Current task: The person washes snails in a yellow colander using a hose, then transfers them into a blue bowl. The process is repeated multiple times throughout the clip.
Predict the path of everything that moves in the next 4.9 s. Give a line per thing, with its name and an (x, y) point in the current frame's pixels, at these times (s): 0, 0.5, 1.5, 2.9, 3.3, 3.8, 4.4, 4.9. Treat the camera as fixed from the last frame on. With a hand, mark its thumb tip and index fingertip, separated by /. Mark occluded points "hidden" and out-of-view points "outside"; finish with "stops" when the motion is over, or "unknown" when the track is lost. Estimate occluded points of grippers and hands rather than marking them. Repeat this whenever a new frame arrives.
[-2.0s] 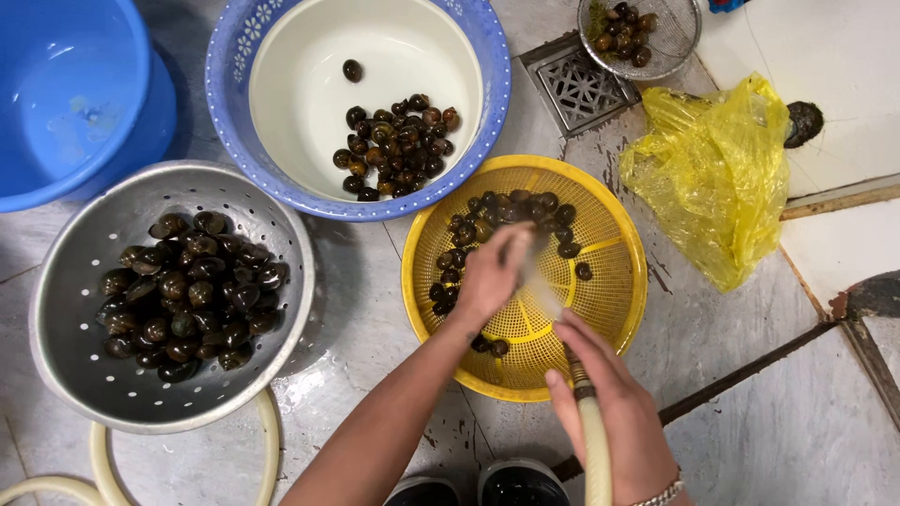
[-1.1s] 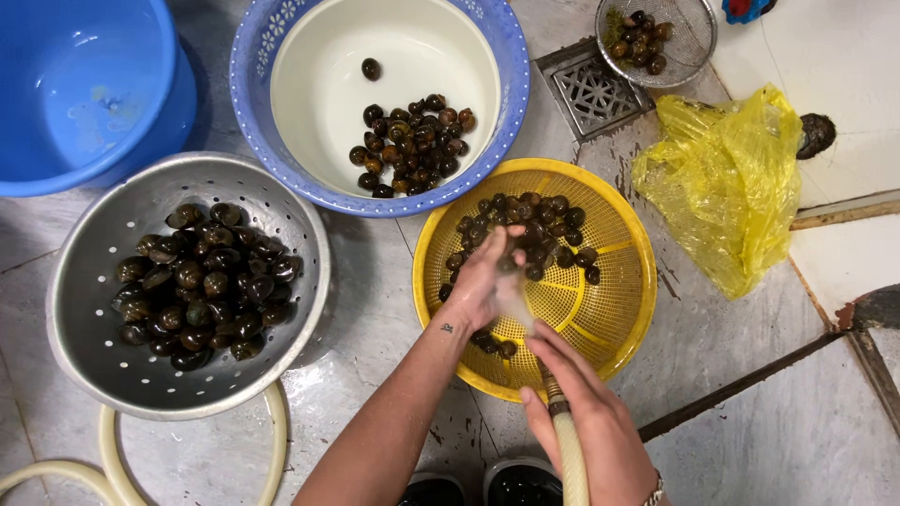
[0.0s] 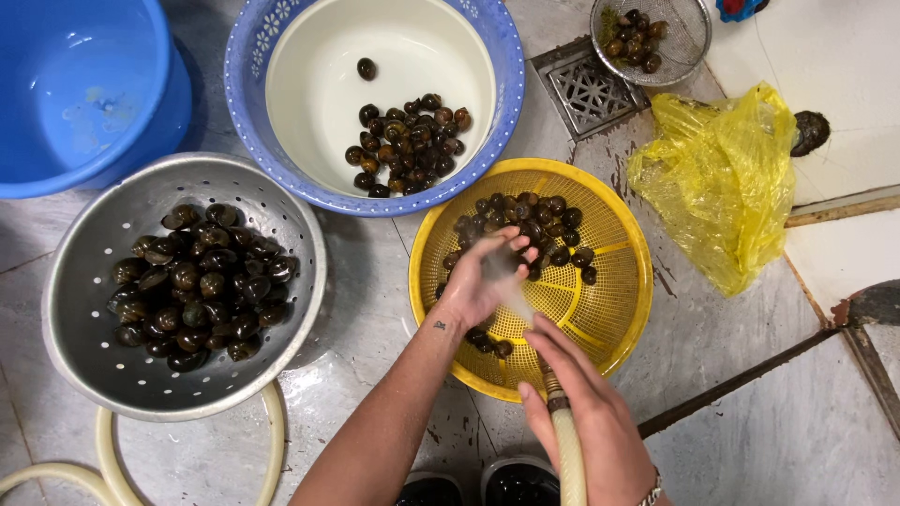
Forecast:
left hand: (506, 235)/(519, 230) (506, 237)/(513, 239) (501, 233)/(508, 240) (511, 238)/(523, 227) (489, 224)/(515, 240) (502, 233)/(519, 230) (502, 228)/(526, 229) (515, 244)/(526, 228)

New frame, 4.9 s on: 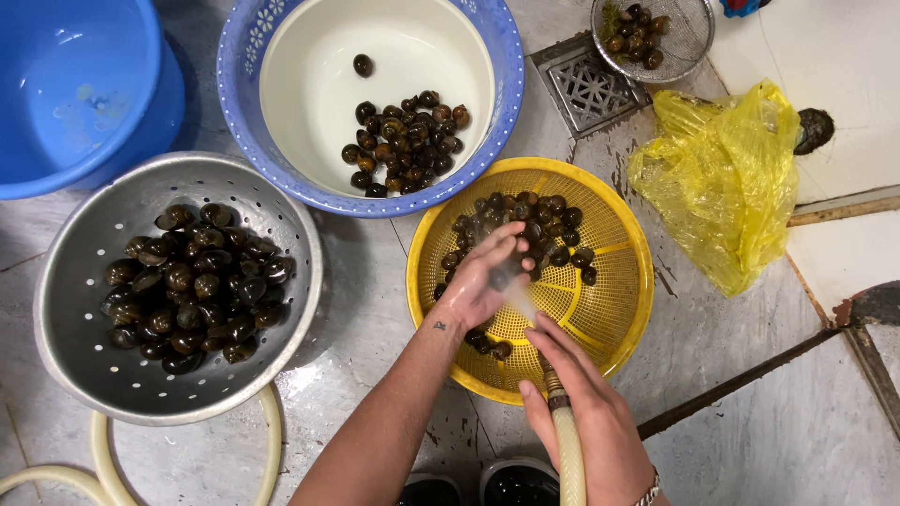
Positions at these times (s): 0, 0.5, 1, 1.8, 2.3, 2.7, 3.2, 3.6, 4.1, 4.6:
left hand: (515, 244)/(525, 227) (507, 235)/(516, 243) (490, 225)/(517, 238) (506, 234)/(511, 244) (502, 223)/(503, 250) (493, 223)/(506, 251) (497, 231)/(517, 237) (507, 229)/(528, 226) (508, 232)/(524, 219) (509, 235)/(514, 244)

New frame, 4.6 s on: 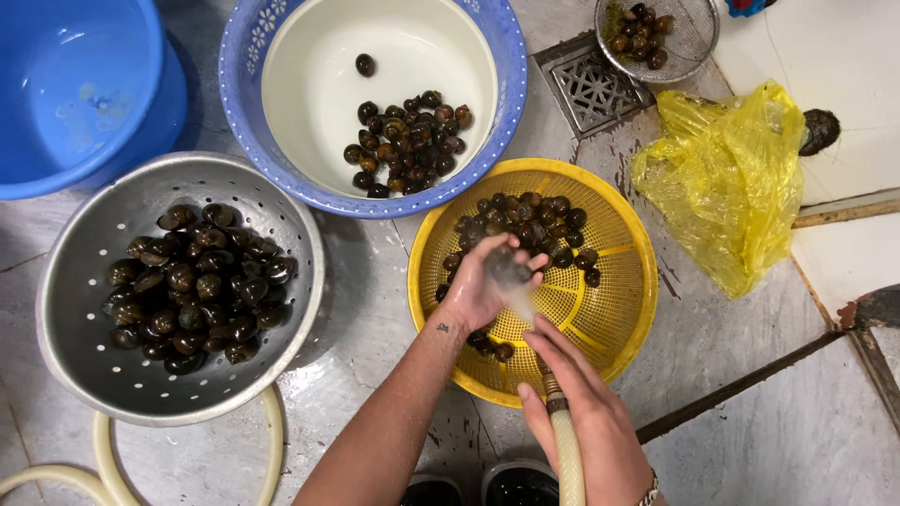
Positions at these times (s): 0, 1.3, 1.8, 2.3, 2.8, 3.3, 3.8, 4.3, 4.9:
cream hose with metal nozzle: (561, 420) (600, 424) (594, 425) (564, 431) stops
handful of dark snails: hidden (470, 300) (512, 322) (496, 266) (498, 270) (496, 273) (494, 272) stops
left hand: (511, 235)/(517, 244) (524, 368)/(512, 293) (531, 334)/(527, 329) (491, 235)/(515, 226) (505, 248)/(513, 218) (499, 242)/(513, 225) (497, 240)/(512, 223) (490, 237)/(517, 235) (493, 237)/(513, 244)
right hand: (522, 389)/(529, 330) (557, 383)/(566, 330) (551, 384)/(558, 329) (523, 395)/(527, 336) (525, 399)/(527, 340) (526, 397)/(530, 339) (525, 400)/(530, 339) stops

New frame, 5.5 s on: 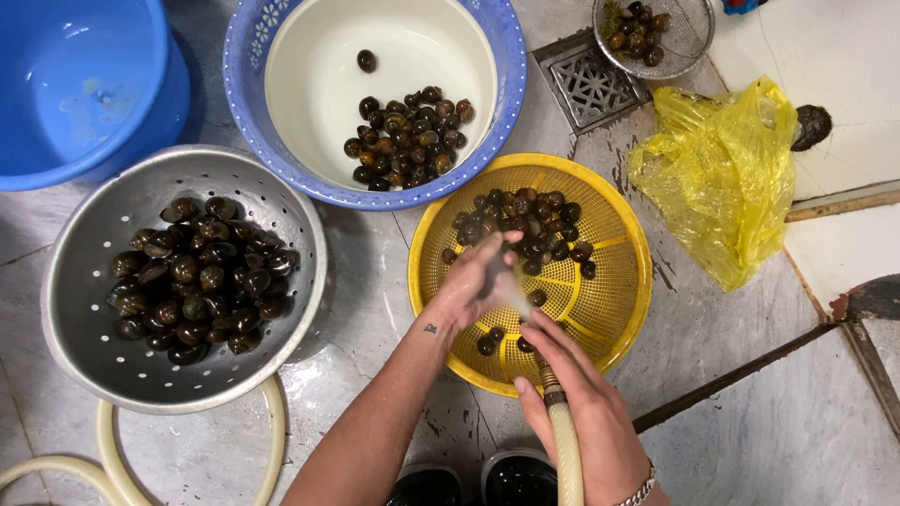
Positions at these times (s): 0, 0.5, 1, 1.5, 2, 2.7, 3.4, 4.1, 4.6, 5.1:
left hand: (498, 235)/(519, 236) (503, 242)/(509, 242) (509, 251)/(516, 243) (484, 229)/(506, 239) (476, 222)/(507, 240) (479, 224)/(507, 238) (507, 244)/(520, 226) (496, 234)/(509, 222) stops

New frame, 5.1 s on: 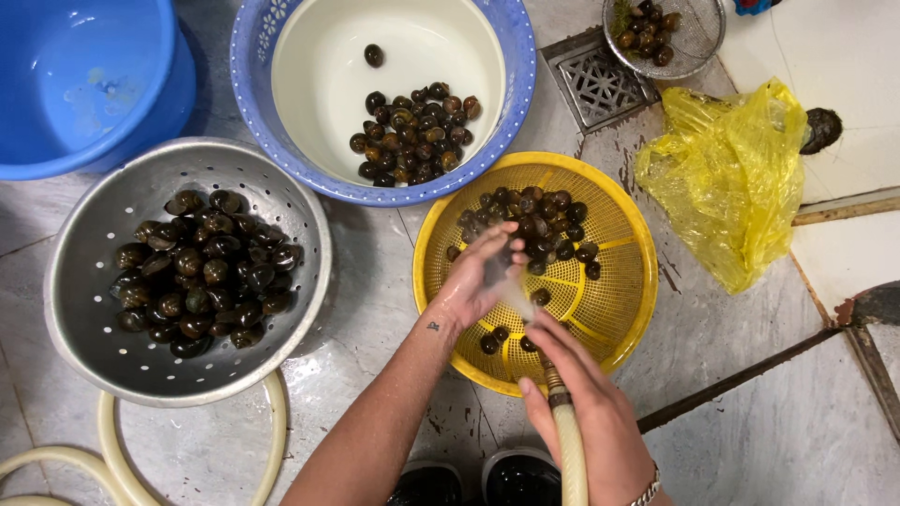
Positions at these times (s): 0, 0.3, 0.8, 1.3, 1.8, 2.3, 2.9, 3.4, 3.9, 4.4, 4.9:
cream hose with metal nozzle: (564, 417) (565, 416) (569, 414) (563, 415) (561, 344) (594, 311) (641, 404) (620, 420) (574, 429) stops
handful of dark snails: (496, 266) (492, 265) (499, 262) (498, 259) (454, 183) hidden hidden hidden hidden hidden hidden
handful of dark snails: (509, 336) (509, 336) (509, 336) (509, 336) (509, 336) (509, 336) (534, 272) (528, 266) (500, 262) (500, 259) (510, 256)
left hand: (506, 237)/(516, 229) (497, 226)/(508, 240) (500, 230)/(513, 228) (502, 226)/(515, 233) (452, 137)/(475, 144) (463, 135)/(475, 136) (534, 300)/(579, 294) (532, 234)/(547, 233) (490, 227)/(511, 223) (496, 228)/(507, 231) (507, 231)/(527, 217)
right hand: (521, 386)/(528, 327) (522, 383)/(528, 325) (528, 382)/(535, 322) (522, 383)/(527, 327) (508, 310)/(514, 246) (550, 261)/(557, 212) (602, 367)/(611, 319) (575, 381)/(588, 322) (533, 396)/(536, 340) (539, 389)/(545, 332) (537, 391)/(542, 334)

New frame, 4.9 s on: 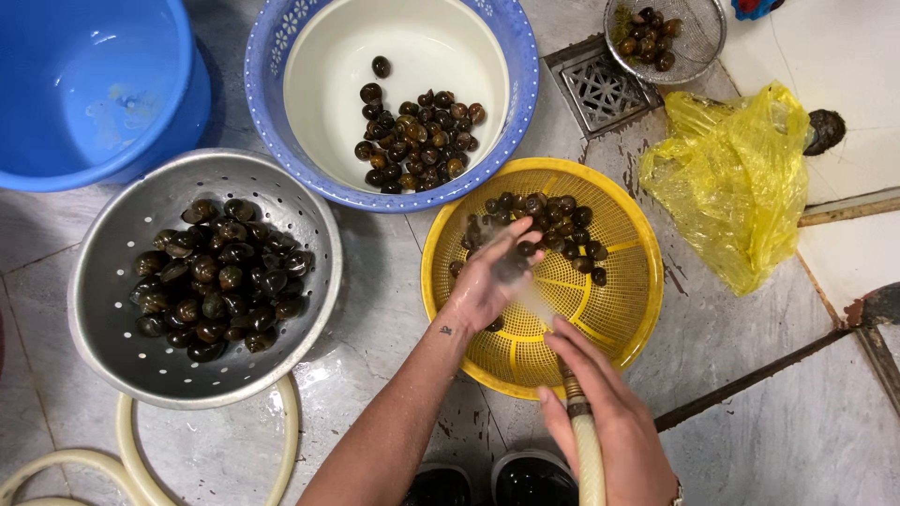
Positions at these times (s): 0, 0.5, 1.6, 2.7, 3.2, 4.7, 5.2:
handful of dark snails: (515, 260) (497, 269) (506, 267) (504, 267) (497, 268) (519, 265) (509, 266)
left hand: (512, 236)/(531, 222) (494, 229)/(503, 251) (503, 238)/(523, 244) (504, 234)/(516, 243) (504, 232)/(506, 256) (525, 249)/(534, 242) (520, 248)/(527, 231)

